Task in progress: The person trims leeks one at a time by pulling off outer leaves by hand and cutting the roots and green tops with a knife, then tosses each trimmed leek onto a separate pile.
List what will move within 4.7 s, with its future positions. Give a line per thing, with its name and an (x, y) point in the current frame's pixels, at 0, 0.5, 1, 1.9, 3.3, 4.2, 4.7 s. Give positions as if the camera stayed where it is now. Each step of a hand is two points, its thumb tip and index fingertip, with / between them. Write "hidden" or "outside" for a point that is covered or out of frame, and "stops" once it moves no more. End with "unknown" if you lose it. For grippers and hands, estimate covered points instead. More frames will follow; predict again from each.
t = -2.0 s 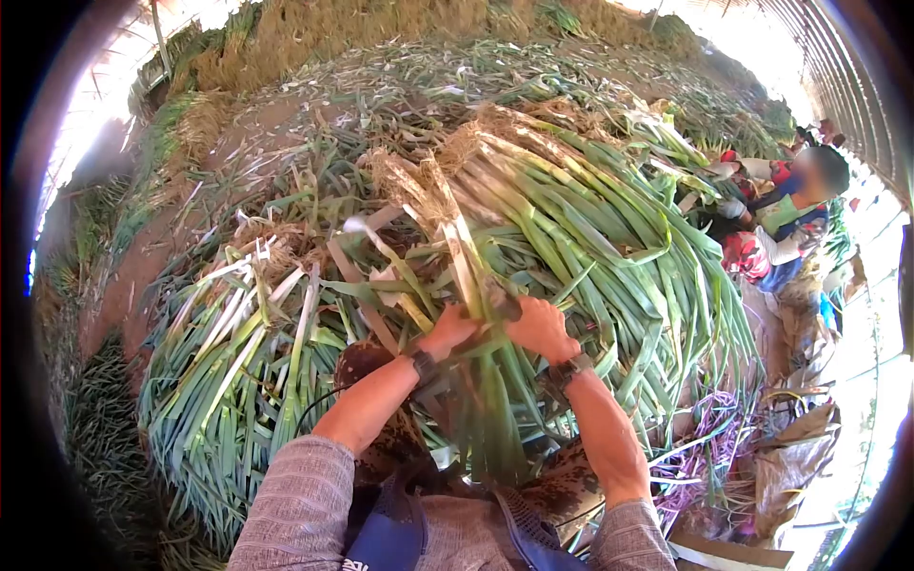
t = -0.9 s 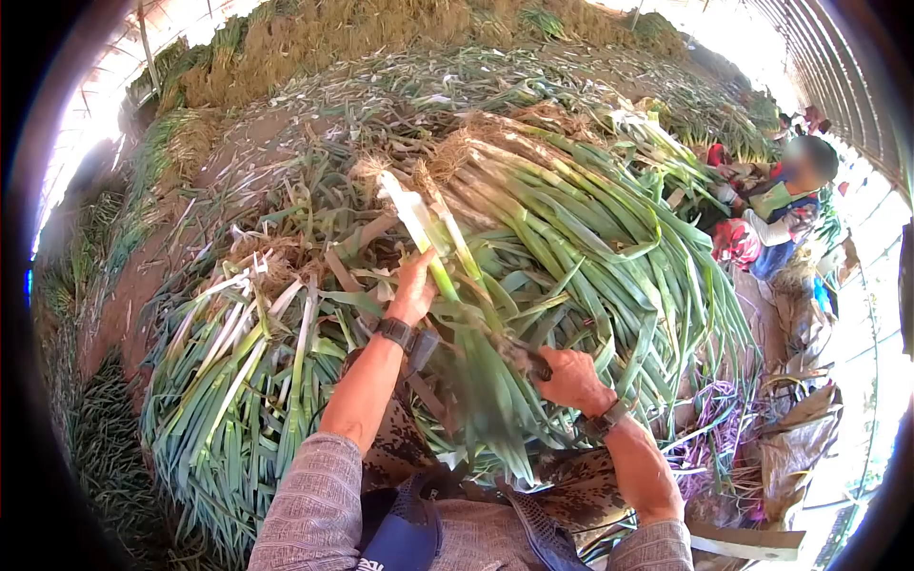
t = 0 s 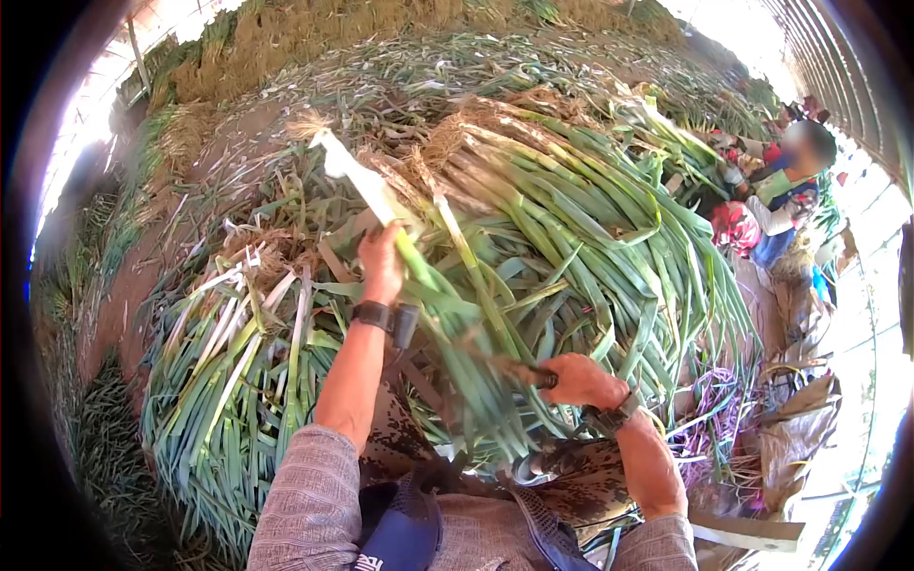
knife with black handle: (514, 370) (500, 336) (502, 345) (518, 315) (527, 308) (526, 286) (520, 294)
small bunch of leeks: (426, 283) (438, 293) (438, 297) (453, 297) (469, 287) (478, 297) (474, 299)
left hand: (401, 221)/(398, 218) (426, 230)/(423, 233) (429, 232)/(424, 235) (445, 232)/(442, 235) (450, 220)/(455, 218) (454, 234)/(479, 235) (443, 233)/(455, 224)
right hand: (545, 385)/(543, 372) (534, 359)/(536, 344) (537, 368)/(541, 359) (538, 340)/(544, 327) (543, 338)/(553, 325) (538, 314)/(546, 297) (538, 324)/(542, 304)

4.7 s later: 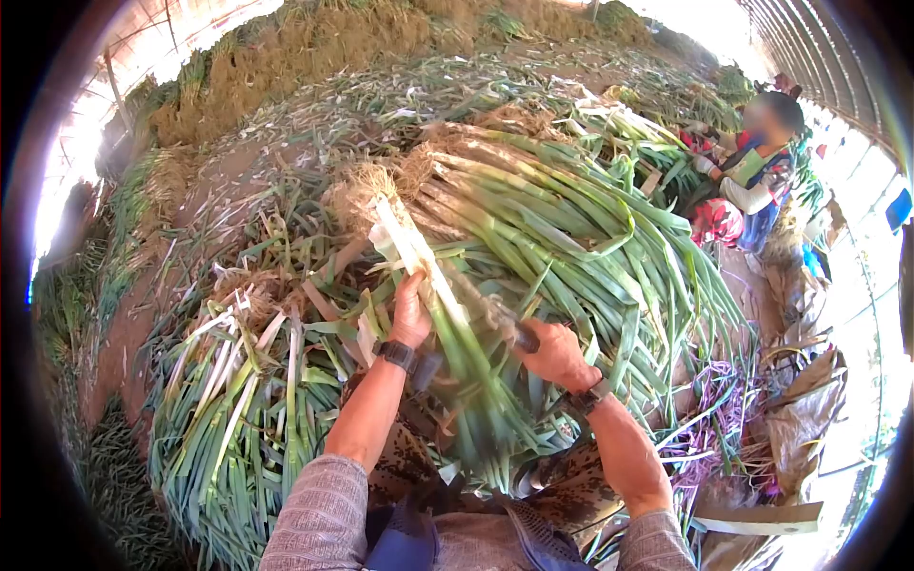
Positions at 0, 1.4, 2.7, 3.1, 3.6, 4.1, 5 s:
knife with black handle: (497, 317) (485, 305) (540, 382) (537, 375) (508, 399) (506, 405) (527, 384)
small bunch of leeks: (454, 325) (458, 327) (436, 330) (449, 317) (425, 307) (431, 310) (421, 303)
left hand: (416, 265)/(429, 254) (458, 280)/(456, 274) (392, 234)/(396, 229) (422, 202)/(428, 194) (376, 181)/(398, 177) (393, 187)/(407, 188) (364, 202)/(366, 210)
right hand: (517, 344)/(520, 325) (501, 326)/(508, 309) (569, 400)/(573, 385) (570, 395)/(574, 381) (549, 413)/(550, 395) (547, 414)/(545, 403) (548, 405)/(555, 390)

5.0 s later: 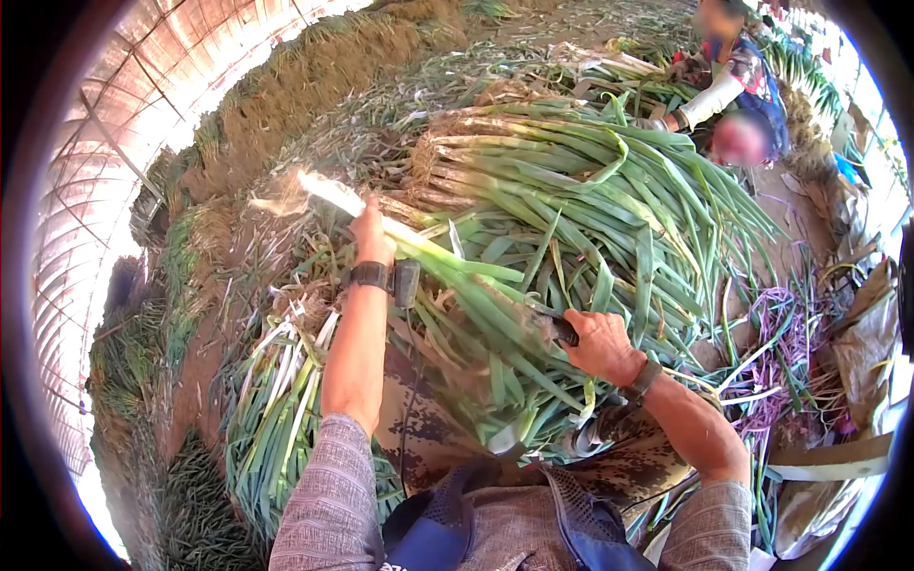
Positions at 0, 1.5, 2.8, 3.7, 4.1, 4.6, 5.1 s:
knife with black handle: (543, 318) (550, 333) (524, 284) (498, 282) (503, 258) (499, 258) (497, 245)
small bunch of leeks: (440, 266) (440, 286) (475, 285) (469, 281) (466, 274) (467, 290) (467, 290)
left hand: (369, 190)/(375, 197) (391, 221)/(394, 229) (424, 222)/(445, 219) (400, 230)/(446, 216) (434, 230)/(452, 227) (448, 233)/(456, 240) (448, 248)/(462, 249)
right hand: (567, 338)/(572, 321) (576, 348)/(581, 327) (537, 305)/(545, 289) (517, 293)/(523, 277) (518, 283)/(525, 263) (516, 279)/(523, 259) (508, 263)/(518, 247)

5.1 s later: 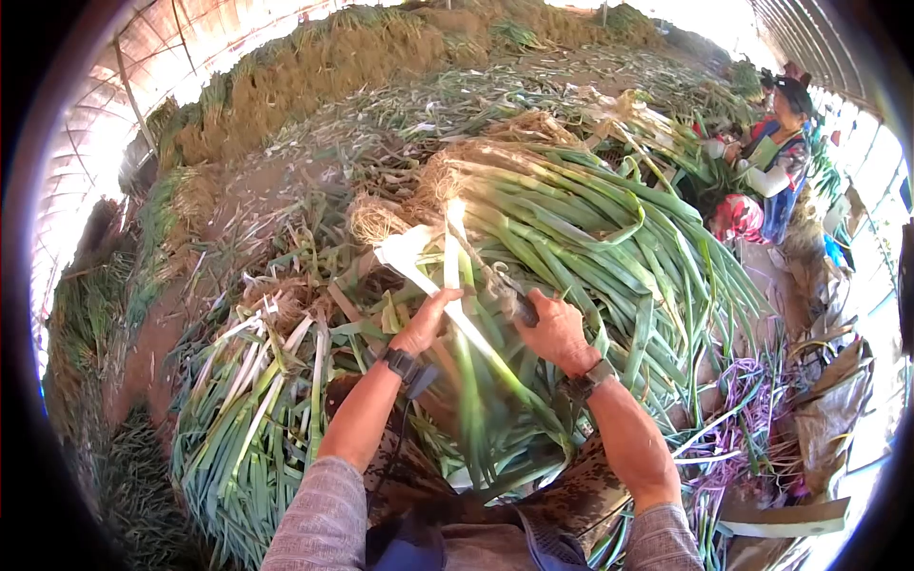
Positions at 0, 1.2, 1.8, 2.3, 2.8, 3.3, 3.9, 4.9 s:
knife with black handle: (507, 293) (517, 387) (512, 376) (510, 384) (498, 373) (483, 357) (475, 355) (488, 305)
small bunch of leeks: (466, 331) (425, 336) (442, 344) (443, 354) (443, 367) (434, 371) (432, 360) (425, 322)
left hand: (455, 285)/(467, 287) (405, 273)/(404, 277) (425, 300)/(424, 308) (416, 305)/(414, 313) (411, 317)/(412, 321) (397, 326)/(399, 329) (408, 313)/(408, 316) (400, 270)/(411, 265)
right hand: (517, 313)/(527, 298) (538, 398)/(544, 383) (541, 392)/(544, 379) (539, 398)/(541, 385) (519, 395)/(526, 379) (497, 377)/(504, 367) (494, 372)/(501, 360) (497, 326)/(502, 302)

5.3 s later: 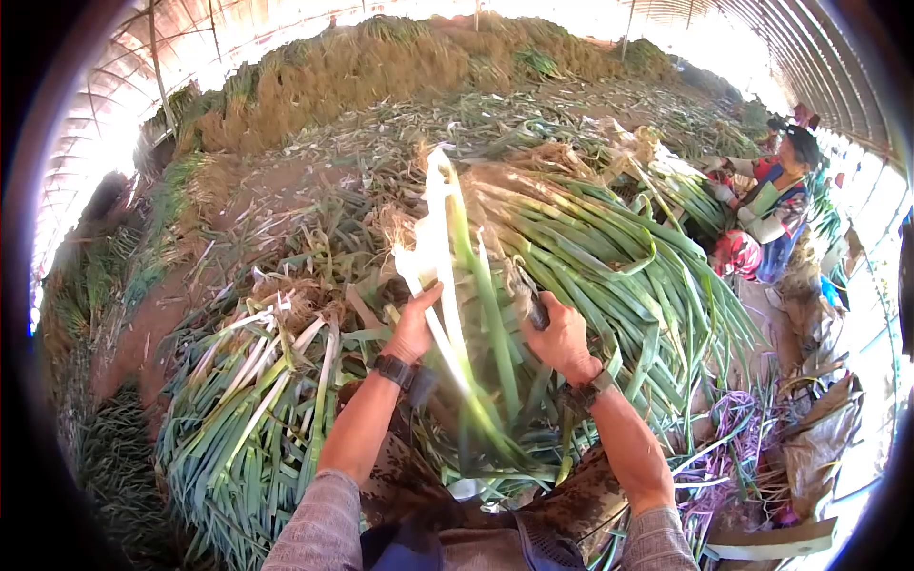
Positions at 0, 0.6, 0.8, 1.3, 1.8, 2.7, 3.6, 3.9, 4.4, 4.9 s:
knife with black handle: (523, 294) (516, 284) (516, 272) (506, 297) (488, 337) (547, 338) (584, 322) (582, 333) (580, 336) (564, 356)
small bunch of leeks: (457, 325) (450, 328) (449, 326) (447, 332) (416, 336) (166, 335) hidden hidden hidden hidden
bunch of untrimmed leeks: hidden hidden hidden hidden hidden (465, 279) (475, 273) (474, 291) (471, 307) (472, 340)
left hand: (436, 280)/(451, 277) (436, 282)/(441, 272) (435, 282)/(443, 273) (425, 274)/(435, 274) (361, 256)/(377, 265) (202, 351)/(181, 329) (509, 277)/(495, 261) (506, 315)/(497, 301) (503, 365)/(501, 347) (499, 403)/(502, 395)
right hand: (524, 313)/(536, 300) (521, 320)/(531, 304) (523, 298)/(536, 284) (525, 312)/(537, 294) (528, 357)/(528, 339) (566, 367)/(576, 353) (598, 348)/(605, 340) (602, 360)/(606, 345) (601, 364)/(603, 349) (590, 380)/(591, 364)

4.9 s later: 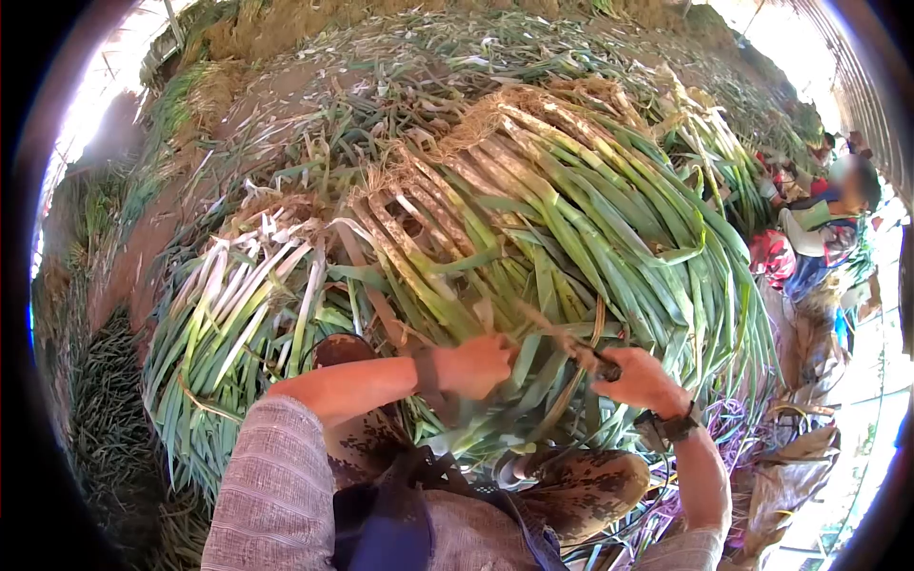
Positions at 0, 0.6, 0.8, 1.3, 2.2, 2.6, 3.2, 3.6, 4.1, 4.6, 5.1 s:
knife with black handle: (574, 347) (498, 356) (479, 365) (514, 345) (489, 412) (560, 327) (517, 368) (512, 370) (507, 370) (498, 371) (535, 287)
single leek with roots: (421, 297) (421, 297) (421, 297) (440, 302) (311, 123) (425, 233) (458, 307) (450, 324) (448, 316) (417, 275) (474, 285)
left hand: (488, 380)/(493, 369) (431, 448)/(435, 440) (403, 330)/(410, 330) (412, 260)/(407, 268) outside (426, 153)/(442, 167) (461, 286)/(462, 284) (446, 305)/(440, 299) (453, 278)/(452, 274) (409, 203)/(412, 208) (481, 240)/(494, 245)
right hand: (597, 385)/(602, 362) (533, 385)/(539, 369) (518, 386)/(520, 371) (531, 377)/(535, 346) (522, 434)/(522, 411) (568, 360)/(583, 348) (547, 403)/(559, 389) (539, 400)/(550, 388) (535, 394)/(545, 380) (527, 392)/(538, 374) (533, 327)/(552, 318)

